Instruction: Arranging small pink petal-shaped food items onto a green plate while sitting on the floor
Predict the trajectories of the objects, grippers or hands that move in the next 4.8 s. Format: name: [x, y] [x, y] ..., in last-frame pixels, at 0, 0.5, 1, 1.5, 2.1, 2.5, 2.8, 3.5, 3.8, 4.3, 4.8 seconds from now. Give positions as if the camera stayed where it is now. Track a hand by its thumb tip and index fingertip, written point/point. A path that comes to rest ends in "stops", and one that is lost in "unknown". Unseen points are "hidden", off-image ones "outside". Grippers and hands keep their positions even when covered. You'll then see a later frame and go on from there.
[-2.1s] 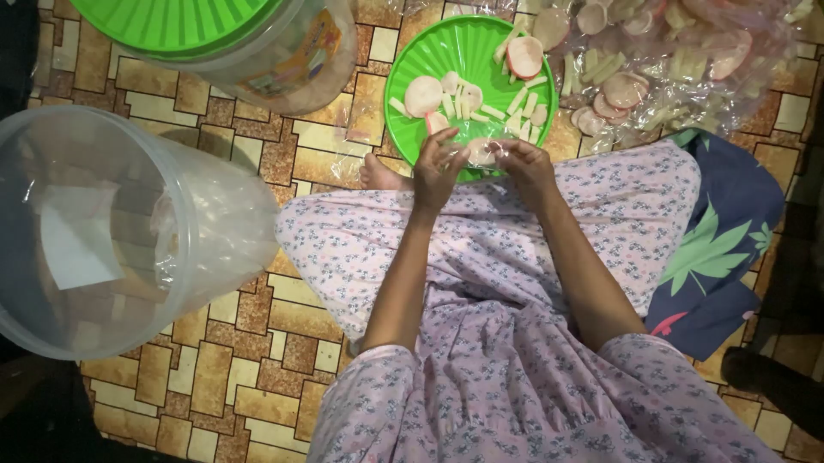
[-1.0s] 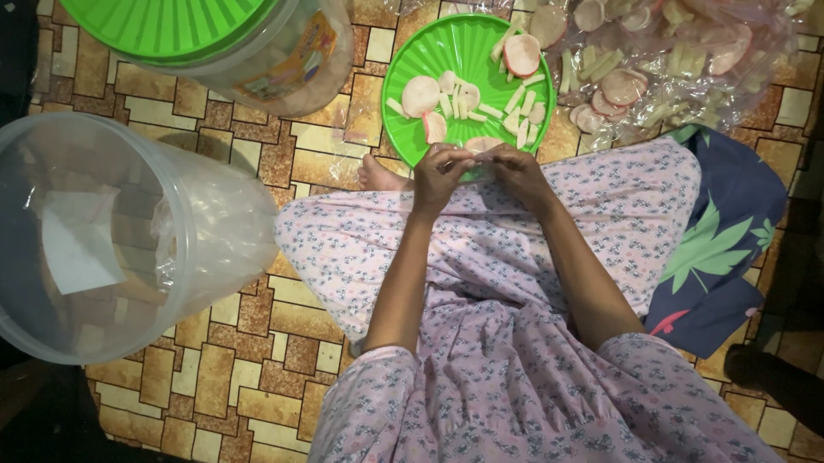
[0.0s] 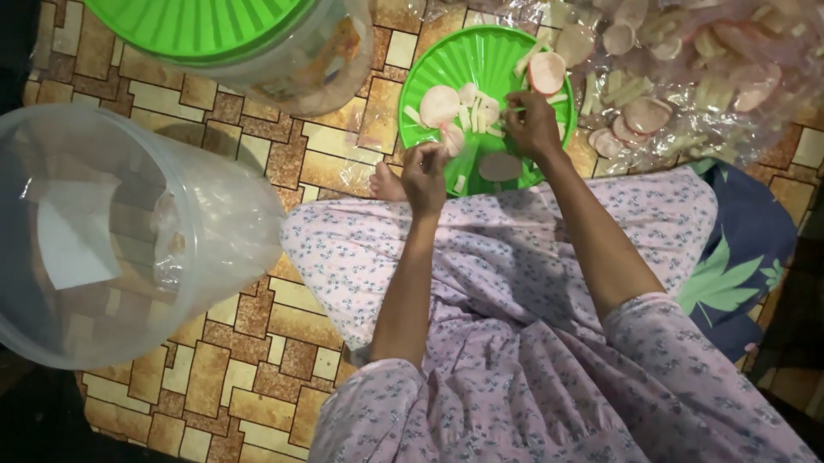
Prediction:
small clear plastic bag: [449, 141] [450, 136] [491, 163] [497, 168] [495, 171] [499, 168] [503, 167] [496, 162] [473, 153] [478, 150] [495, 165]
small round pale pink chip: [488, 111] [500, 110] [518, 154] [501, 167] [496, 170] [499, 168] [502, 167] [492, 166] [467, 156] [469, 155] [489, 165]
pale yellow snack stick: [496, 132] [496, 132] [496, 132] [496, 132] [496, 132] [496, 132] [496, 132] [496, 132] [496, 132] [505, 139] [503, 162]
left hand: [446, 147]/[441, 148] [449, 143]/[442, 143] [480, 160]/[476, 156] [487, 166]/[485, 162] [494, 176]/[490, 164] [491, 174]/[490, 164] [492, 179]/[496, 167] [485, 167]/[479, 153] [471, 160]/[464, 145] [475, 155]/[466, 141] [491, 170]/[486, 154]
right hand: [507, 112]/[506, 98] [511, 109]/[512, 96] [528, 156]/[533, 145] [511, 168]/[518, 153] [502, 173]/[506, 160] [507, 166]/[513, 162] [508, 166]/[511, 163] [518, 152]/[522, 147] [505, 142]/[504, 129] [508, 150]/[507, 137] [511, 168]/[513, 156]

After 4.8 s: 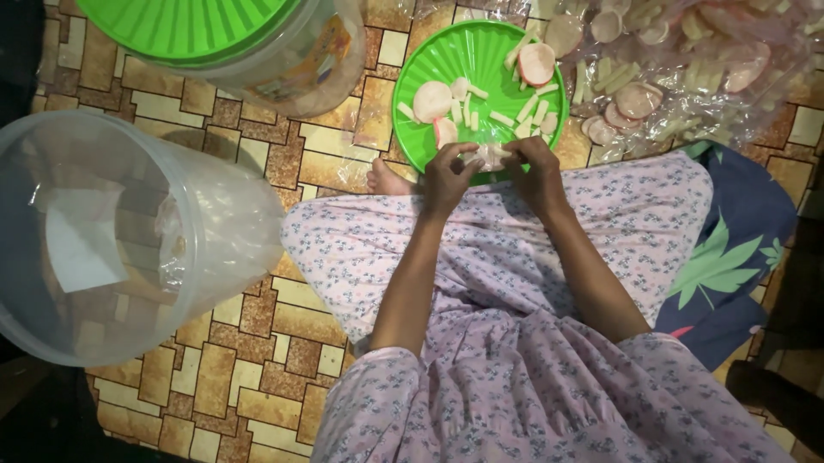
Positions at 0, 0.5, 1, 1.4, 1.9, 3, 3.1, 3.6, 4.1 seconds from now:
small clear plastic bag: [488, 157] [488, 159] [490, 161] [490, 158] [462, 150] [468, 153] [469, 153] [476, 156] [479, 156]
small round pale pink chip: [483, 157] [482, 162] [485, 162] [479, 160] [455, 153] [457, 154] [459, 154] [464, 158] [467, 157]
pale yellow snack stick: [502, 118] [502, 118] [502, 118] [502, 118] [502, 118] [495, 149] [492, 149] [486, 152] hidden
left hand: [484, 161]/[479, 146] [494, 176]/[486, 145] [499, 177]/[490, 145] [486, 168]/[488, 148] [474, 153]/[464, 135] [476, 154]/[467, 138] [479, 157]/[470, 140] stops
right hand: [504, 159]/[506, 147] [503, 161]/[508, 146] [508, 151]/[511, 147] [499, 156]/[503, 152] [515, 132]/[516, 125] [503, 160]/[505, 147] [500, 159]/[502, 148] [494, 163]/[497, 158] [497, 160]/[496, 153]

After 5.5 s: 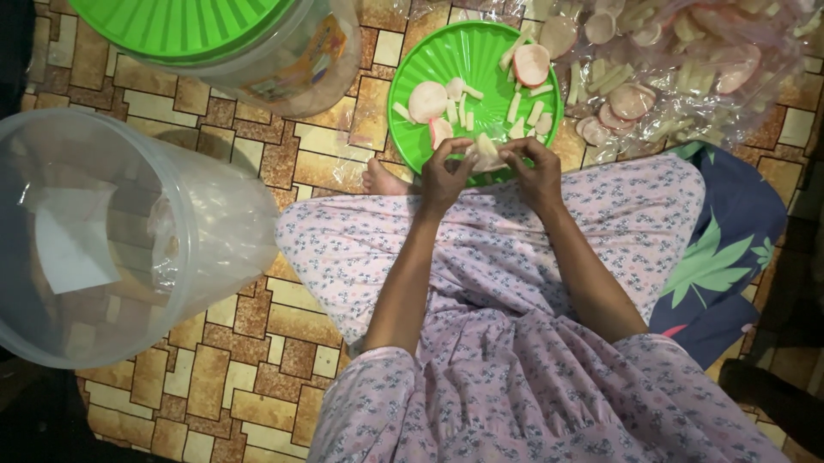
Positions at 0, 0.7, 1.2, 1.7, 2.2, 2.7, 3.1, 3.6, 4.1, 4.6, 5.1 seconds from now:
small clear plastic bag: [485, 153] [485, 156] [486, 159] [483, 158] [486, 161] [487, 170] [486, 174] [530, 138] [691, 116] stops
left hand: [478, 157]/[474, 142] [474, 160]/[472, 143] [483, 164]/[475, 140] [484, 169]/[469, 133] [486, 168]/[479, 140] [487, 160]/[484, 154] [484, 163]/[479, 159] [476, 149]/[470, 134] [467, 148]/[462, 135] [451, 152]/[458, 142] [348, 146]/[341, 134]
right hand: [498, 153]/[502, 146] [497, 158]/[502, 159] [503, 154]/[508, 153] [493, 162]/[503, 139] [491, 162]/[502, 137] [485, 168]/[486, 159] [485, 169]/[488, 163] [548, 139]/[553, 138] [752, 68]/[782, 56] [543, 162]/[549, 149] [507, 198]/[503, 190]

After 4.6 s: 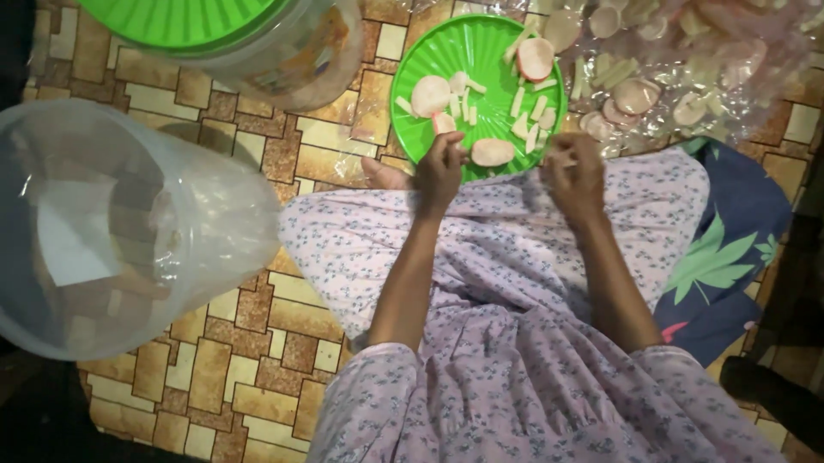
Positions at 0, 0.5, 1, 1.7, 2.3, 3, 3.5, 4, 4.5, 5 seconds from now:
small clear plastic bag: hidden hidden hidden [446, 127] [490, 151] [490, 161] [485, 158] [487, 150] [479, 156] [490, 164]
left hand: [454, 145]/[461, 135] [350, 139]/[343, 126] [360, 123]/[345, 120] [440, 143]/[441, 151] [500, 167]/[480, 146] [482, 156]/[479, 148] [462, 150]/[455, 129] [462, 143]/[446, 128] [463, 147]/[445, 129] [496, 166]/[487, 158]
right hand: [547, 156]/[553, 142] [510, 192]/[506, 184] [496, 230]/[497, 223] [500, 164]/[493, 155] [494, 162]/[497, 163] [497, 175]/[499, 180] [512, 161]/[513, 165] [513, 160]/[516, 162] [499, 160]/[499, 157] [486, 166]/[488, 164]

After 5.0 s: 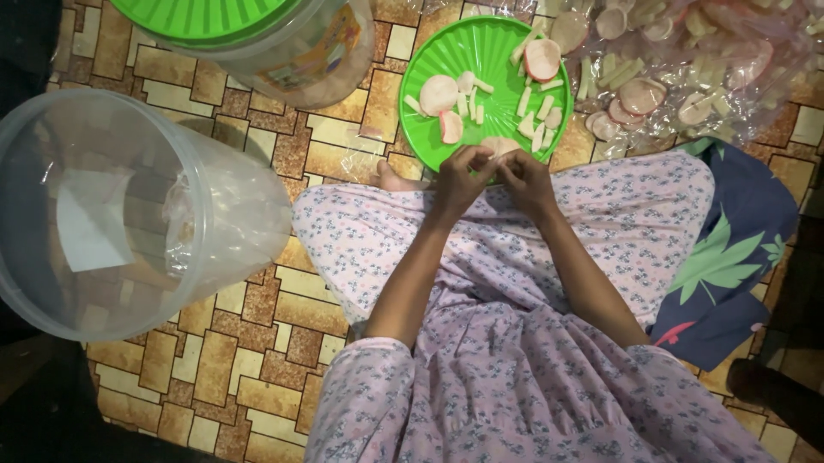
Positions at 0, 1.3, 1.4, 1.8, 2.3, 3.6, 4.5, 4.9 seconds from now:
small clear plastic bag: [497, 161] [496, 155] [492, 152] [492, 153] [496, 159] [429, 117] [421, 113] [422, 119]
left hand: [502, 162]/[494, 154] [489, 151]/[484, 147] [475, 146]/[476, 141] [488, 157]/[482, 137] [492, 164]/[490, 152] [422, 126]/[418, 124] stops
right hand: [492, 163]/[494, 160] [507, 161]/[502, 153] [505, 164]/[503, 158] [508, 161]/[504, 166] [505, 169]/[508, 180] [514, 150]/[513, 135] [508, 145]/[514, 132] [480, 113]/[480, 97]

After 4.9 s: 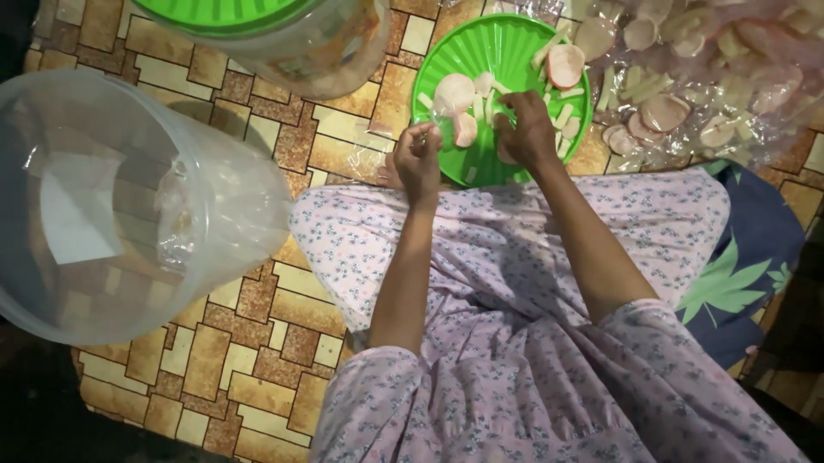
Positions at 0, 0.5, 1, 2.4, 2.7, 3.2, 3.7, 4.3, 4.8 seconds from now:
small clear plastic bag: [440, 122] [449, 117] [474, 121] [510, 152] [507, 153] [510, 152] [511, 150] [486, 142] [487, 135]
small round pale pink chip: [484, 84] [497, 98] [511, 112] [512, 151] [508, 152] [513, 151] [508, 150] [482, 150] [480, 148]
left hand: [436, 129]/[431, 124] [437, 123]/[434, 120] [459, 128]/[454, 123] [498, 161]/[499, 151] [500, 163]/[496, 150] [498, 159]/[495, 146] [502, 163]/[497, 141] [489, 150]/[485, 135] [488, 148]/[483, 133]
right hand: [500, 118]/[501, 102] [483, 90]/[478, 84] [510, 125]/[514, 109] [523, 154]/[528, 148] [515, 163]/[523, 144] [518, 158]/[523, 147] [528, 150]/[534, 148] [575, 127]/[575, 119] [574, 139]/[572, 121]

